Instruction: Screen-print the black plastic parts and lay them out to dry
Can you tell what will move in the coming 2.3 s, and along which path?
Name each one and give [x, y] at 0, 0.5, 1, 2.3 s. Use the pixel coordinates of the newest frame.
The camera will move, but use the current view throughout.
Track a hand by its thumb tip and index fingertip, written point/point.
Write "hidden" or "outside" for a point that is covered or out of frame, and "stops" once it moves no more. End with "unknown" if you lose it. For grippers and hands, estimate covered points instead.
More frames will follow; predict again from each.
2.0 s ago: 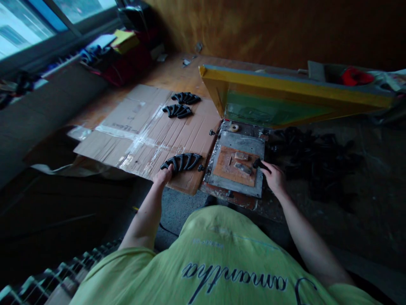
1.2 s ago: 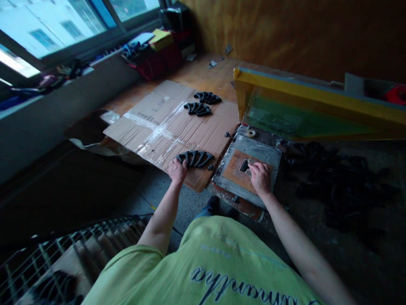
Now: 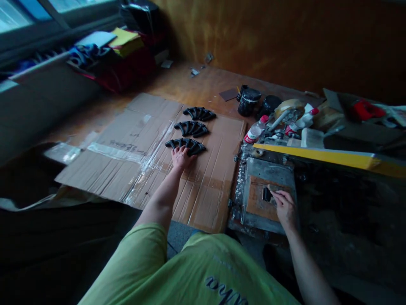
left hand: [195, 156]/[189, 149] [201, 165]/[192, 154] [219, 181]/[206, 174] [221, 184]/[210, 180]
right hand: [275, 196]/[268, 193] [274, 195]/[266, 191] [302, 197]/[294, 192] [300, 175]/[296, 170]

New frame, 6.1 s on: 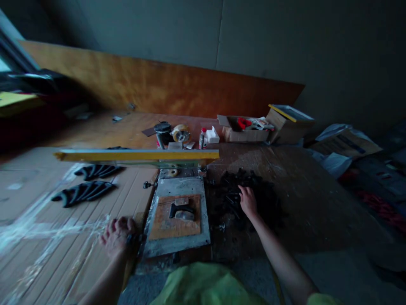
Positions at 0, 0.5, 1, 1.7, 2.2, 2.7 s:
yellow-edged printing screen frame: [152, 158] [152, 158] [152, 158] [166, 158] [168, 194] [178, 209]
small ink squeegee: [175, 147] [175, 147] [175, 147] [175, 147] [175, 147] [164, 193]
right hand: [242, 194]/[238, 187] [241, 198]/[237, 191] [240, 198]/[237, 191] [236, 201]/[234, 187] [182, 220]/[181, 212] [176, 192]/[178, 183]

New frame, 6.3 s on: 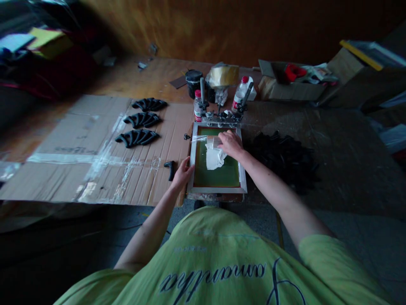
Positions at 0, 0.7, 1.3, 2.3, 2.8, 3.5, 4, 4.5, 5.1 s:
yellow-edged printing screen frame: hidden [217, 160] [226, 119] [231, 97] [231, 95] [217, 160] [217, 159] [220, 153] [229, 96]
small ink squeegee: [215, 141] [218, 165] [223, 102] hidden hidden [215, 143] [217, 159] [220, 126] [220, 126]
black plastic part: hidden hidden [220, 159] [163, 168] stops
black plastic part: hidden hidden hidden hidden [215, 160] hidden hidden hidden [205, 162]
right hand: [217, 146]/[218, 139] [218, 165]/[217, 165] [247, 131]/[248, 134] [264, 154]/[264, 151] [222, 162]/[215, 159] [217, 150]/[218, 147] [222, 161]/[219, 163] [237, 120]/[239, 110] [212, 164]/[213, 164]

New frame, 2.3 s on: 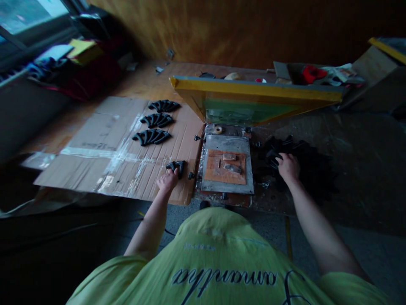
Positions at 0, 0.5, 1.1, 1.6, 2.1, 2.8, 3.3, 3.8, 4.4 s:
yellow-edged printing screen frame: [242, 100] [244, 98] [225, 162] [226, 162] [229, 155] [242, 99] [242, 99] [242, 99] [226, 161]
small ink squeegee: hidden hidden [224, 145] [225, 162] [230, 129] stops
black plastic part: hidden [224, 162] hidden hidden hidden [214, 164] hidden hidden [165, 169]
black plastic part: hidden hidden hidden hidden hidden hidden [265, 174] [224, 163] hidden
left hand: [177, 170]/[172, 174] [179, 102]/[196, 109] [204, 165]/[201, 159] [203, 165]/[200, 158] [190, 142]/[198, 148] [217, 165]/[221, 172] unknown
right hand: [275, 159]/[275, 155] [230, 165]/[223, 161] [227, 153]/[227, 150] [231, 164]/[227, 166] [248, 123]/[251, 113] [220, 166]/[221, 167] [266, 175]/[262, 174] [231, 164]/[224, 161] [246, 140]/[247, 128]

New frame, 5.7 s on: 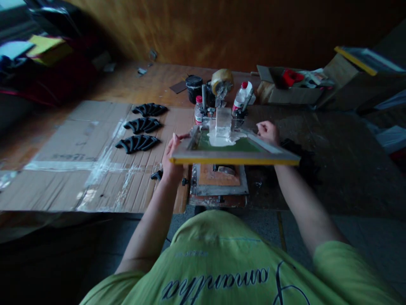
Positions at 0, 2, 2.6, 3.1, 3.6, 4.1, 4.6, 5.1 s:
yellow-edged printing screen frame: [227, 146] [223, 162] [220, 165] [220, 165] [235, 104] stops
small ink squeegee: [223, 121] [223, 121] [219, 165] [220, 143] hidden hidden hidden hidden
black plastic part: hidden hidden hidden hidden [222, 165] [199, 174] [147, 188] [147, 187]
left hand: [175, 134]/[188, 137] [186, 155]/[193, 155] [197, 171]/[193, 165] [196, 168]/[191, 161] [176, 112]/[189, 115] [202, 173]/[206, 178] [150, 186]/[151, 194] [148, 185]/[150, 194]
right hand: [254, 125]/[252, 128] [248, 146]/[247, 142] [224, 169]/[223, 171] [220, 148]/[219, 135] [226, 163]/[231, 161] [212, 176]/[213, 178] [279, 161]/[281, 157] [279, 158]/[280, 153]

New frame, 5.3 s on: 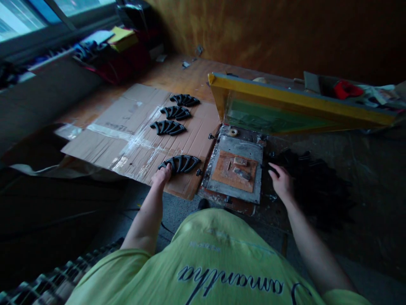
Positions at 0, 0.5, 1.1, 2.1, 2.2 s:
yellow-edged printing screen frame: [282, 106] [282, 106] [282, 106] [271, 114] [251, 158]
black plastic part: [193, 162] [193, 162] [176, 150] stops
black plastic part: [187, 163] [185, 162] [168, 146] stops
black plastic part: [181, 163] [179, 162] [162, 144] stops
black plastic part: [174, 164] [171, 162] [155, 142] [157, 144] [157, 144]
black plastic part: [167, 166] [165, 166] [149, 143] stops
black plastic part: [269, 168] [232, 165] [232, 165] [239, 168] hidden
left hand: [171, 166]/[168, 170] [189, 172]/[182, 166] [171, 158]/[168, 151] [206, 104]/[221, 110] [210, 135]/[215, 140]
right hand: [270, 171]/[267, 164] [238, 167]/[233, 164] [238, 168]/[232, 164] [258, 168]/[254, 166] unknown

